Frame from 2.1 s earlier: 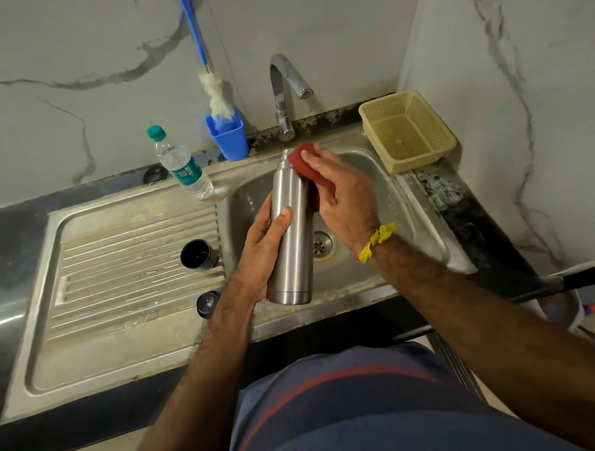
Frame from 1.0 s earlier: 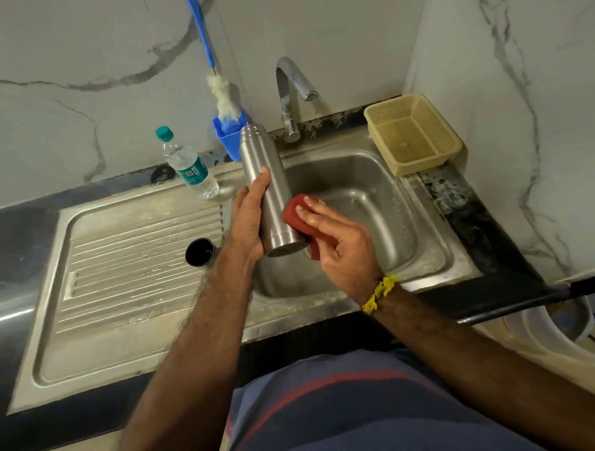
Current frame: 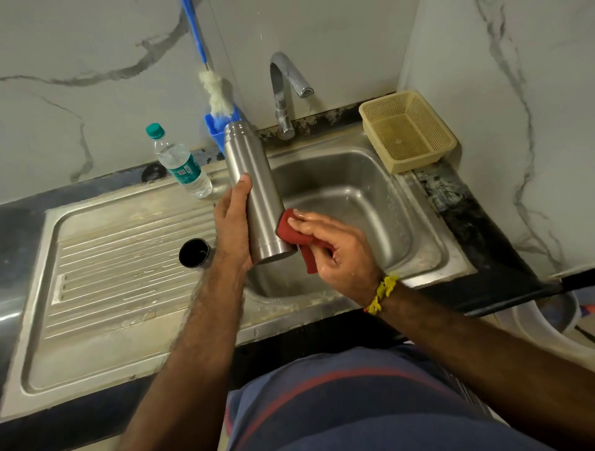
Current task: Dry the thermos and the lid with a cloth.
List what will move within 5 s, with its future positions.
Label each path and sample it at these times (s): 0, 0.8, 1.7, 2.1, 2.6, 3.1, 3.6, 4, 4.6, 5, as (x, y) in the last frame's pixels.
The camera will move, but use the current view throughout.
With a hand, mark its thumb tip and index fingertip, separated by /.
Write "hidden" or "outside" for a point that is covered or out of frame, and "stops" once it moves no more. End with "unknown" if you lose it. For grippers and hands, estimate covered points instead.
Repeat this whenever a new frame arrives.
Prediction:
stainless steel thermos: (259, 193) (278, 219) (282, 229) (284, 213) (271, 201) (258, 183) (261, 192) (282, 208) (293, 226) (297, 233)
red cloth: (297, 232) (297, 201) (295, 173) (301, 190) (292, 218) (291, 221) (294, 225) (304, 210) (303, 188) (307, 183)
left hand: (250, 179)/(259, 186) (279, 205)/(276, 194) (280, 219)/(282, 206) (284, 203)/(286, 200) (267, 189)/(279, 197) (267, 164)/(267, 180) (263, 177)/(264, 189) (281, 201)/(283, 206) (288, 218)/(288, 201) (303, 225)/(294, 207)
right hand: (320, 238)/(298, 213) (315, 212)/(295, 185) (308, 181)/(295, 151) (310, 207)/(294, 174) (317, 232)/(291, 206) (313, 244)/(284, 229) (310, 235)/(294, 207) (318, 223)/(302, 193) (313, 209)/(297, 178) (319, 195)/(306, 167)

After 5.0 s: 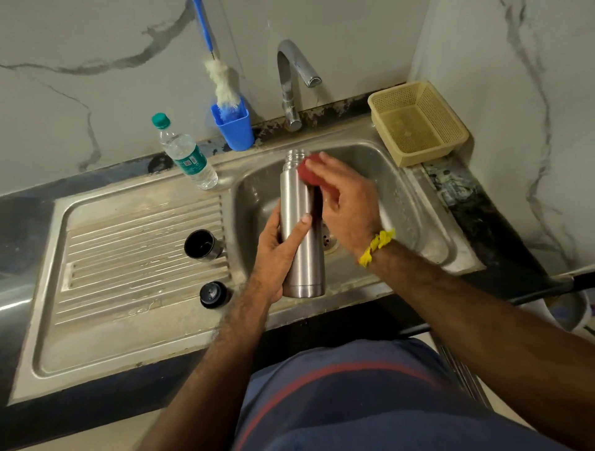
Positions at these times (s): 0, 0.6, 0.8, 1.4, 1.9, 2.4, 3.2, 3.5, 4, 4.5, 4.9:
stainless steel thermos: (302, 226) (305, 226) (298, 221) (283, 193) (266, 183) (274, 191) (298, 215) (300, 226) (294, 221) (284, 196) (270, 179)
red cloth: (313, 175) (317, 180) (316, 195) (302, 205) (302, 228) (301, 217) (309, 161) (312, 152) (309, 178) (302, 202) (302, 218)
left hand: (309, 218)/(299, 199) (303, 215)/(311, 214) (297, 210)/(301, 208) (288, 184)/(288, 188) (264, 170)/(265, 182) (273, 178)/(277, 189) (293, 201)/(303, 207) (302, 220)/(308, 216) (292, 206)/(301, 211) (288, 183)/(293, 192) (274, 160)/(280, 176)
right hand: (325, 187)/(313, 159) (326, 203)/(308, 174) (329, 210)/(316, 179) (319, 233)/(291, 211) (321, 242)/(299, 220) (318, 228)/(302, 202) (321, 182)/(306, 150) (329, 166)/(314, 137) (324, 204)/(304, 174) (321, 227)/(297, 204) (326, 243)/(297, 234)

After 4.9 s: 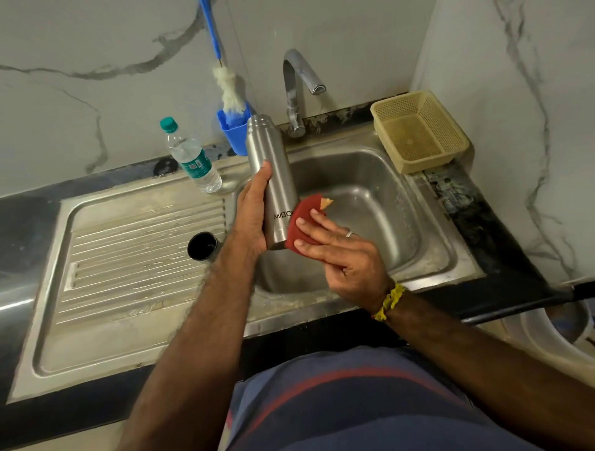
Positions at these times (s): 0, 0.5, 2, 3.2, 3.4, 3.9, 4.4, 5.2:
stainless steel thermos: (274, 183) (289, 194) (289, 196) (296, 197) (298, 204) (291, 203) (302, 203) (311, 233)
red cloth: (305, 221) (310, 203) (310, 209) (330, 189) (335, 186) (333, 186) (339, 191) (345, 203)
left hand: (278, 164)/(284, 181) (291, 179)/(293, 185) (297, 182)/(293, 185) (291, 185)/(316, 205) (296, 183)/(313, 203) (291, 183)/(315, 201) (292, 178)/(319, 195) (335, 250)/(299, 201)
right hand: (327, 247)/(300, 237) (326, 222)/(308, 200) (325, 231)/(302, 207) (338, 218)/(313, 204) (346, 216)/(329, 182) (345, 221)/(321, 200) (356, 216)/(340, 190) (339, 189)/(330, 171)

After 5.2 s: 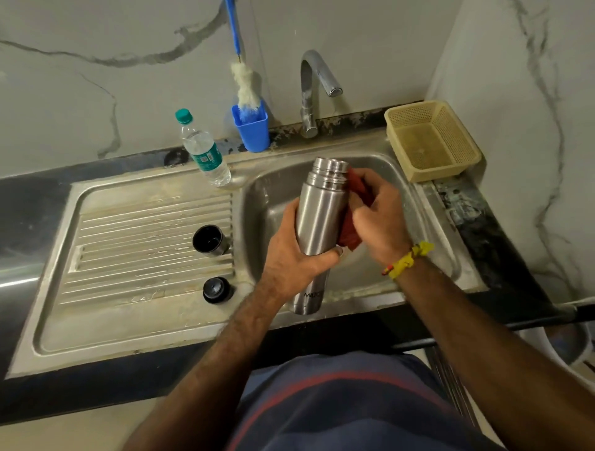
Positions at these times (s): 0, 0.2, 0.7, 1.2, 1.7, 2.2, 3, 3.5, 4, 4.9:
stainless steel thermos: (317, 234) (316, 236) (286, 249) (292, 234) (301, 239) (286, 240) (130, 264) (121, 293) stops
red cloth: (353, 206) (362, 212) (330, 212) (333, 176) (348, 210) (331, 207) (279, 247) (254, 259) (262, 265) (288, 235)
black thermos stopper: (218, 290) (218, 290) (218, 290) (218, 290) (218, 290) (218, 290) (218, 290) (218, 290) (218, 290) (277, 245)
left hand: (340, 253)/(308, 201) (331, 266)/(311, 203) (297, 272)/(299, 211) (317, 251)/(289, 197) (324, 253)/(295, 200) (311, 256)/(273, 212) (168, 266)/(117, 256) (158, 297)/(102, 282) (207, 310)/(177, 303) (292, 256)/(284, 230)
right hand: (349, 192)/(341, 173) (353, 193)/(344, 172) (346, 212)/(317, 211) (349, 210)/(328, 182) (346, 195)/(343, 172) (326, 192)/(321, 172) (277, 238)/(281, 230) (250, 248)/(256, 240) (259, 250)/(265, 248) (310, 253)/(293, 229)

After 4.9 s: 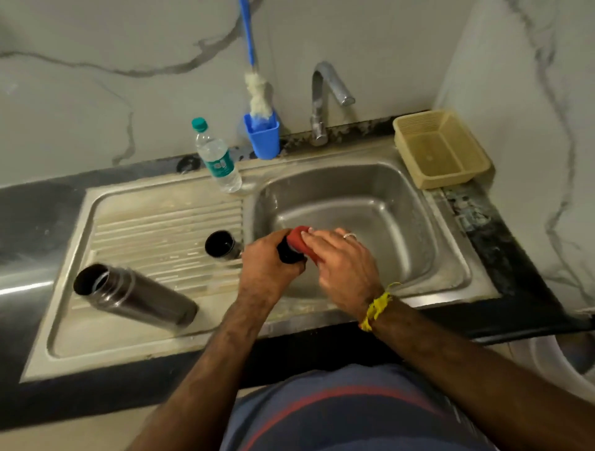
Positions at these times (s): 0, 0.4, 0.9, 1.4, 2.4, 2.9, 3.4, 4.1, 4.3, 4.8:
red cloth: (301, 240) (313, 212) (338, 217) (329, 206) (336, 246) (324, 206) (328, 217) (330, 225) (319, 253) (308, 259)
black thermos stopper: (289, 250) (312, 233) (307, 208) (316, 220) (309, 201) (312, 225) (303, 209) (312, 230) (282, 247) (234, 301)
left hand: (305, 260)/(297, 235) (325, 242)/(313, 226) (325, 214)/(313, 194) (326, 227)/(314, 208) (316, 216)/(300, 198) (320, 232)/(312, 217) (293, 215)/(301, 209) (305, 233)/(305, 218) (278, 247)/(271, 239) (248, 301)/(224, 282)
right hand: (323, 257)/(306, 233) (332, 227)/(312, 203) (344, 214)/(335, 193) (352, 219)/(328, 195) (337, 224)/(333, 223) (325, 221)/(319, 198) (329, 215)/(323, 195) (332, 218)/(323, 197) (317, 240)/(306, 226) (302, 244)/(298, 238)

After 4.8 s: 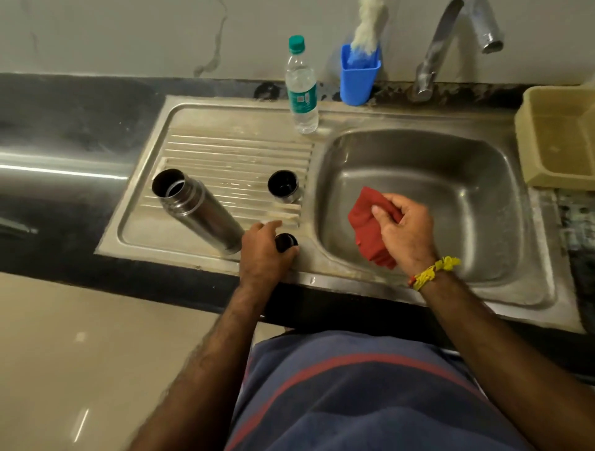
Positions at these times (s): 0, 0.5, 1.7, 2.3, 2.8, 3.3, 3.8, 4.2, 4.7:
red cloth: (374, 226) (411, 218) (422, 239) (444, 243) (447, 241) (425, 244) (434, 234) (468, 224) (461, 184)
steel cup lid with black interior: (284, 186) (284, 185) (403, 201) (413, 220) (418, 210) (407, 210) (414, 210) (394, 193) (424, 184)
left hand: (298, 248)/(279, 224) (302, 202)/(278, 185) (425, 194)/(419, 196) (429, 179)/(423, 212) (441, 187)/(431, 205) (418, 174)/(414, 202) (433, 178)/(421, 204) (399, 159)/(401, 180) (432, 171)/(434, 182)
right hand: (373, 208)/(370, 201) (414, 210)/(413, 201) (410, 218)/(404, 202) (423, 239)/(424, 234) (429, 230)/(431, 222) (413, 224)/(416, 209) (418, 215)/(441, 210) (453, 218)/(475, 201) (457, 191)/(460, 169)

